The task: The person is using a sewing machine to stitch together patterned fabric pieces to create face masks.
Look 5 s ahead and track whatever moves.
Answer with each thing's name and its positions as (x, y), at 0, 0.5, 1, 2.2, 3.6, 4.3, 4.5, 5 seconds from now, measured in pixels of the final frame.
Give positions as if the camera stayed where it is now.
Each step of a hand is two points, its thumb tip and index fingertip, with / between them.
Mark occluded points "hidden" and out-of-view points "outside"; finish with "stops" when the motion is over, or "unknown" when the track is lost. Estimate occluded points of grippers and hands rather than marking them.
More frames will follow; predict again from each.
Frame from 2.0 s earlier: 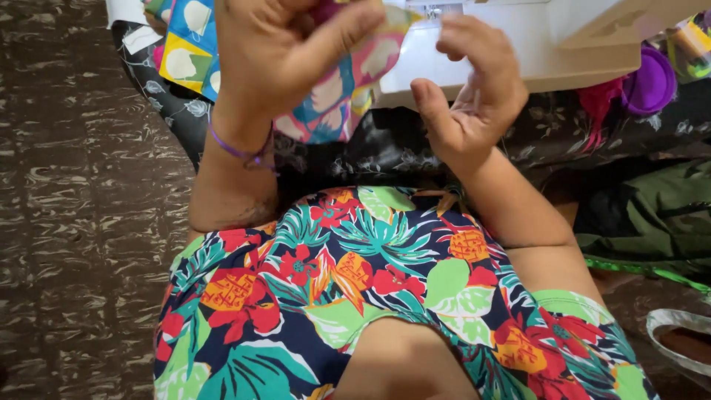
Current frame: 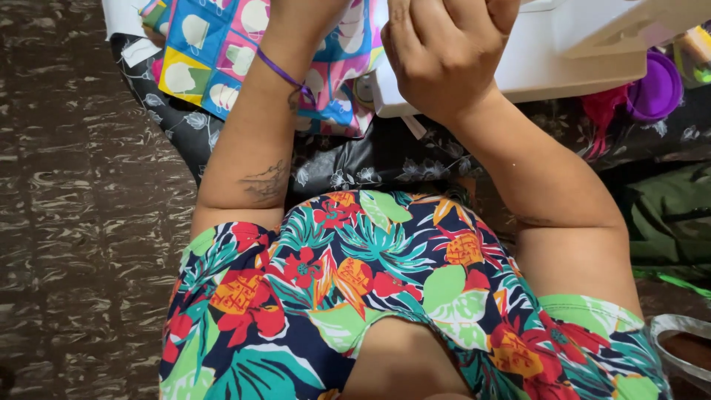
teacup-patterned fabric piece: (337, 67) (334, 109) (429, 92) (392, 113) (379, 83) (375, 94) (376, 96) (415, 122)
right hand: (399, 7)/outside (396, 68)/(408, 52) (561, 36)/(546, 45) (448, 71)/(449, 70) outside/(432, 40) (399, 13)/(422, 67) (406, 45)/(416, 81) (430, 87)/(444, 104)

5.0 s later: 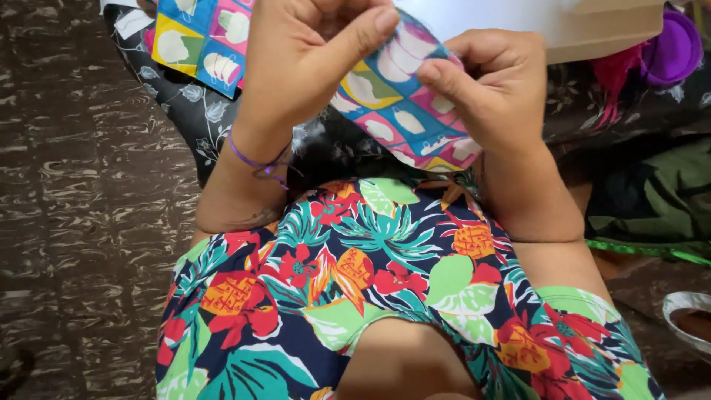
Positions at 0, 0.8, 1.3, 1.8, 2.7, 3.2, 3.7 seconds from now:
teacup-patterned fabric piece: (402, 100) (411, 84) (427, 78) (423, 94) (412, 114) (409, 119) (406, 123)
left hand: (392, 19)/(389, 20) outside/(327, 9) (328, 8)/(333, 26) (327, 11)/(330, 18) (417, 42)/(408, 58) (419, 46)/(404, 66) (415, 52)/(402, 68)
right hand: (417, 64)/(433, 82) (491, 78)/(506, 74) (553, 67)/(559, 73) (540, 83)/(553, 94) (434, 90)/(432, 74) (431, 83)/(432, 69) (439, 93)/(440, 78)

